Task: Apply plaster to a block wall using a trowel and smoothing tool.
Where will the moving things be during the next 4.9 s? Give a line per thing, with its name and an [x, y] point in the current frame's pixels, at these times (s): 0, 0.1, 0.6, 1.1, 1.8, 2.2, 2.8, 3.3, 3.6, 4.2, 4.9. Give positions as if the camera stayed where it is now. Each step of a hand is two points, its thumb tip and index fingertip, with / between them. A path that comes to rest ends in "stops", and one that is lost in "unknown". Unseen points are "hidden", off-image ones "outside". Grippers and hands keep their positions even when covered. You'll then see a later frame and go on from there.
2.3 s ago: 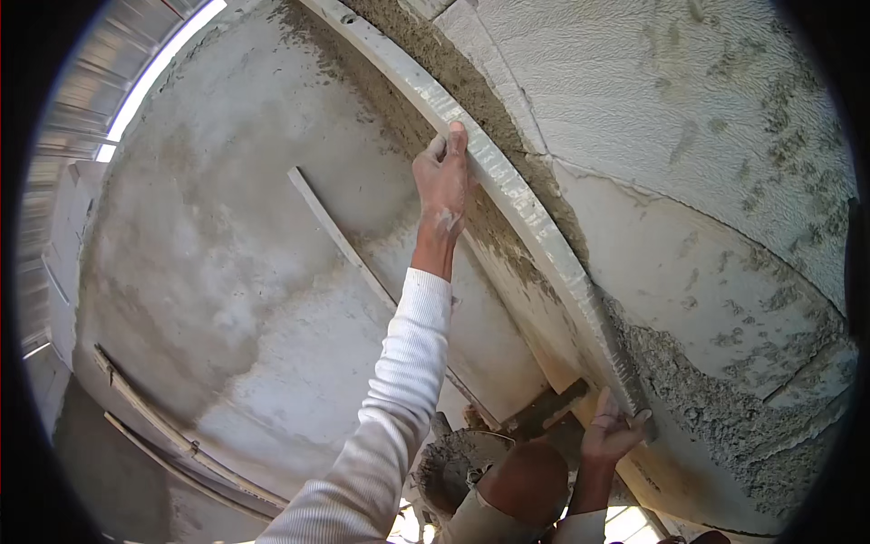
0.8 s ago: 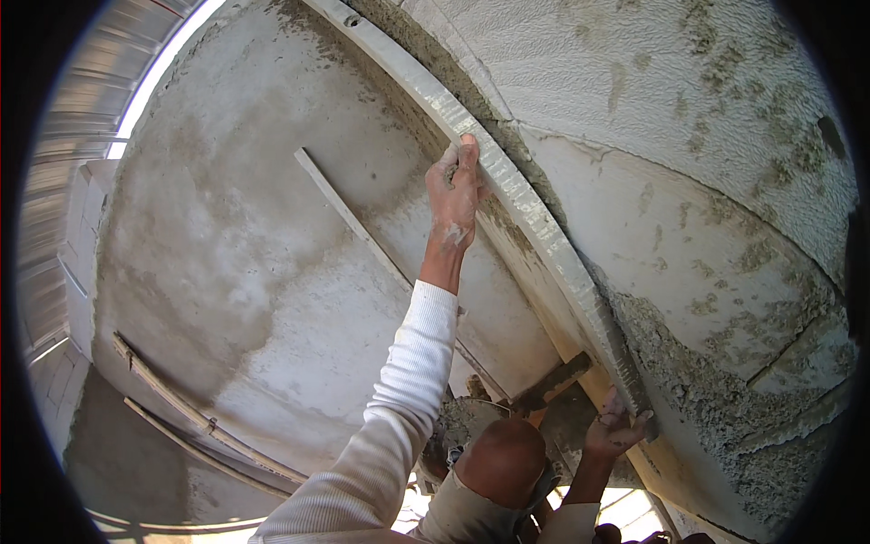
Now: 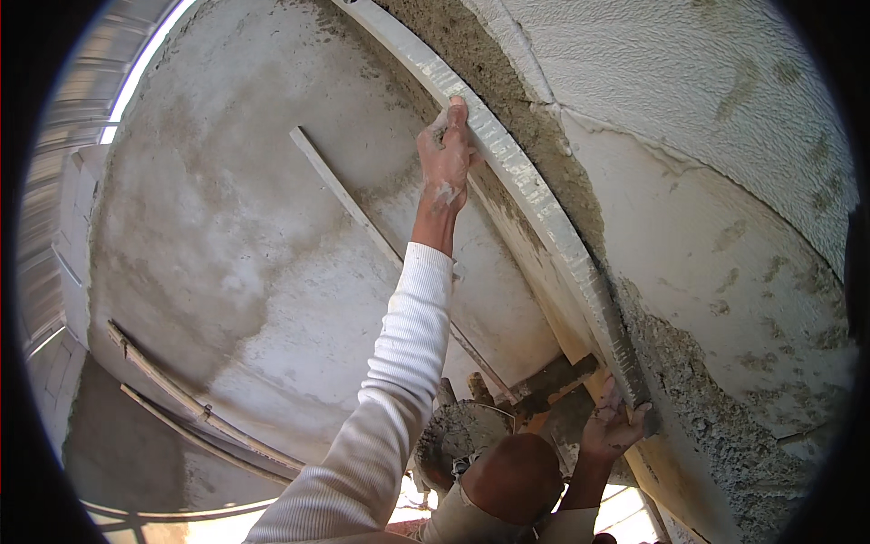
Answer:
long aluminum straightedge: [481, 125] [484, 129] [561, 240] [492, 130] [518, 166] [490, 137] [554, 238] [532, 193] [574, 265] [518, 166] [565, 249]
left hand: [460, 96]/[473, 122] [468, 108]/[481, 135] [554, 247]/[546, 245] [462, 86]/[468, 101] [505, 145]/[505, 153] [475, 107]/[480, 124] [542, 212]/[532, 212] [494, 151]/[501, 169] [552, 252]/[551, 256] [473, 117]/[485, 139] [543, 229]/[544, 235]
right hand: [652, 399]/[628, 374] [654, 409]/[631, 385] [661, 458]/[658, 443] [664, 425]/[643, 398] [663, 440]/[650, 418] [659, 427]/[638, 403] [662, 436]/[642, 412] [656, 432]/[651, 420] [675, 473]/[662, 457] [658, 425]/[654, 409] [669, 468]/[660, 453]

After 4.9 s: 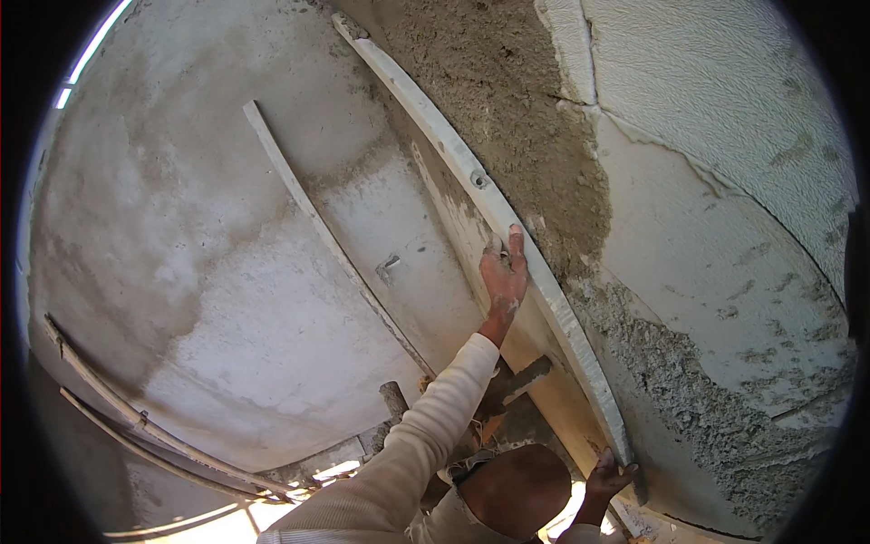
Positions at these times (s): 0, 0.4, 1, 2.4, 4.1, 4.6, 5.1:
long aluminum straightedge: [529, 250] [502, 157] [467, 99] [536, 287] [549, 337] [555, 321] [556, 316]
left hand: [518, 229]/[515, 235] [477, 109]/[474, 133] [412, 21]/[409, 40] [496, 219]/[499, 239] [525, 304]/[527, 305] [521, 282]/[522, 285] [517, 276]/[528, 291]
right hand: [631, 461]/[620, 448] [626, 423]/[621, 406] [623, 388]/[591, 367] [624, 437]/[609, 421] [649, 482]/[636, 469] stops

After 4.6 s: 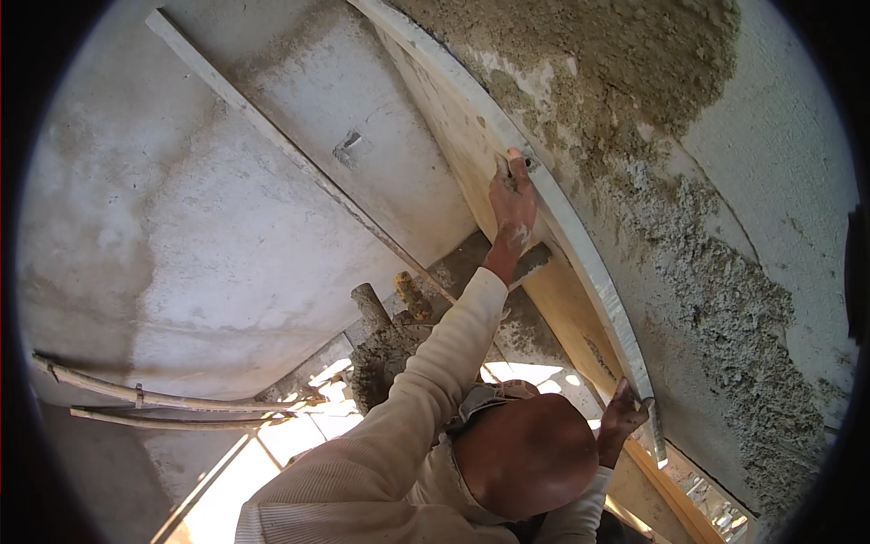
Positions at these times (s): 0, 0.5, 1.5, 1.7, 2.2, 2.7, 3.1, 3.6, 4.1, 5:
long aluminum straightedge: [557, 207] [561, 202] [558, 214] [555, 172] [530, 61] [539, 147] [547, 207] [535, 67] outside [556, 254]
left hand: [519, 158]/[517, 161] [515, 150]/[527, 170] [520, 168]/[526, 171] [506, 118]/[518, 132] outside/[464, 3] [488, 82]/[500, 109] [513, 160]/[524, 170] outside outside [527, 212]/[529, 215]
right hand: [652, 397]/[641, 379] [657, 398]/[642, 381] [655, 401]/[645, 385] [658, 394]/[648, 374] [666, 367]/[644, 341] [653, 380]/[639, 358] [645, 391]/[635, 374] [661, 366]/[646, 339] [650, 320]/[624, 285] [642, 414]/[642, 408]

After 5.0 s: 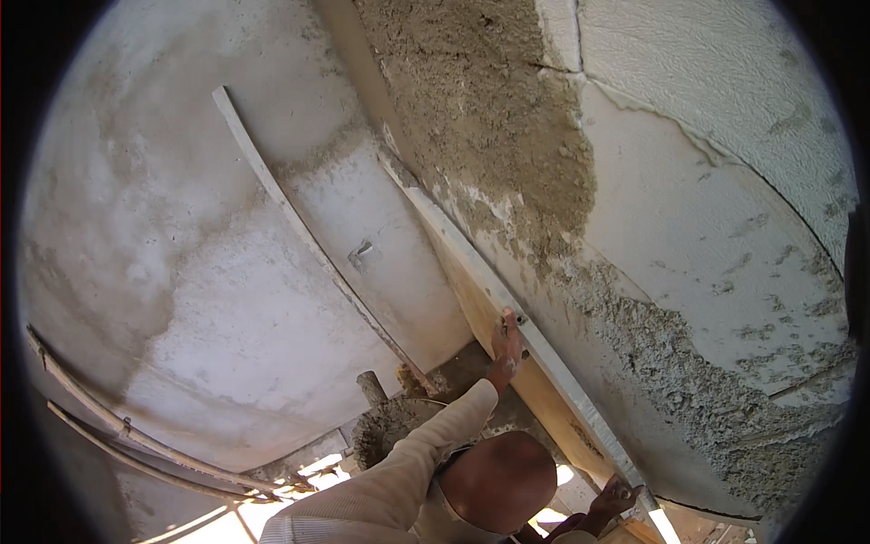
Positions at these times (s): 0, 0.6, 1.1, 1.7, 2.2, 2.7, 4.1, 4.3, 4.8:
long aluminum straightedge: [538, 345] [534, 227] [464, 106] [518, 263] [549, 361] [557, 421] [561, 477] [583, 490] [593, 500]
left hand: [512, 309]/[515, 314] [498, 174]/[499, 185] [402, 28]/[405, 46] [486, 219]/[493, 222] [528, 316]/[530, 327] [554, 386]/[543, 399] [547, 426]/[543, 429] [546, 420]/[542, 423] [560, 439]/[551, 447]
right hand: [631, 480]/[632, 476] [646, 445]/[634, 425] [616, 362]/[592, 336] [624, 441]/[614, 433] [658, 504]/[653, 497] [667, 541]/[666, 530] outside [652, 540]/outside [642, 538]/[626, 531]

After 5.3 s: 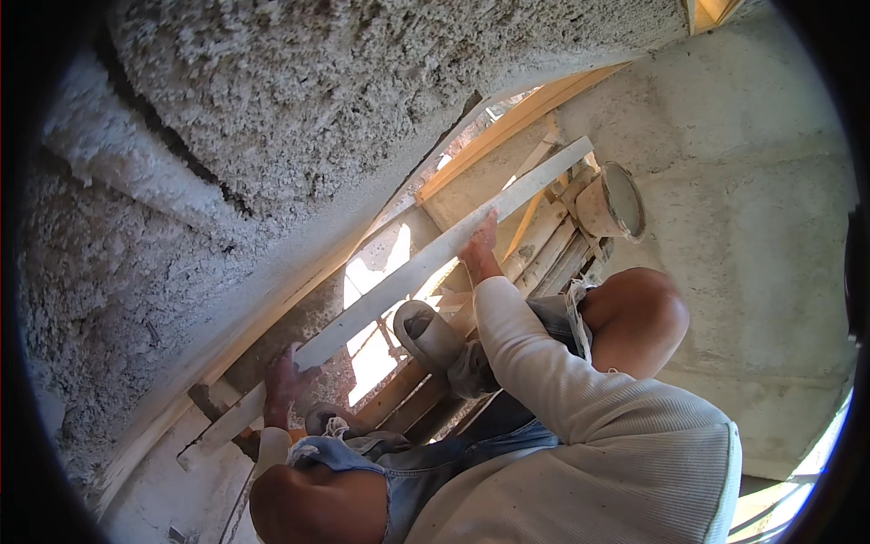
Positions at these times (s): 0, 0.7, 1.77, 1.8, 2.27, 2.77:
long aluminum straightedge: [394, 288] [310, 352] [251, 410] stops
left hand: [319, 371]/[294, 347] [322, 351]/[311, 347] [194, 438]/[206, 434] [193, 449]/[202, 441] [392, 400]/[358, 377] [359, 368]/[343, 346]
right hand: [490, 208]/[470, 215] [306, 296]/[317, 286] [222, 402]/[223, 379] [222, 405]/[222, 382] [208, 434]/[202, 410] unknown

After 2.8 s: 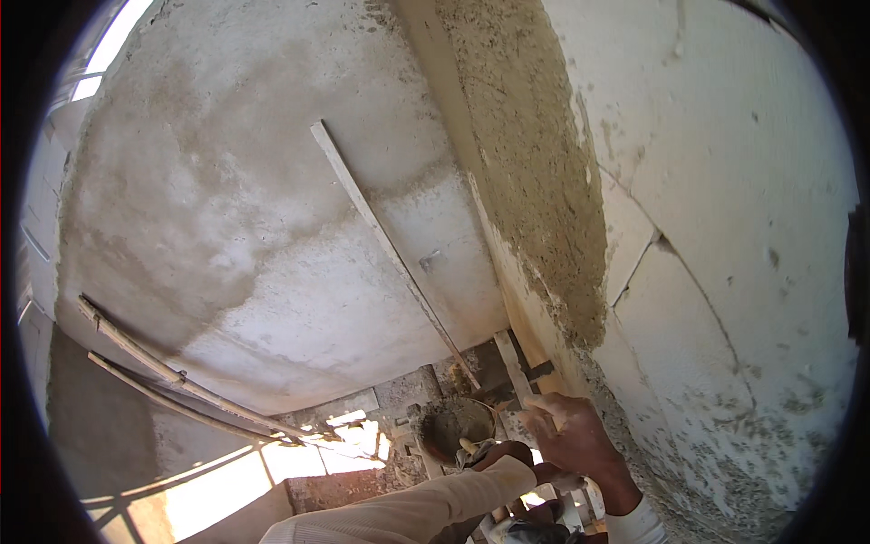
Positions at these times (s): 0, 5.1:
left hand: [556, 494]/[563, 486] outside

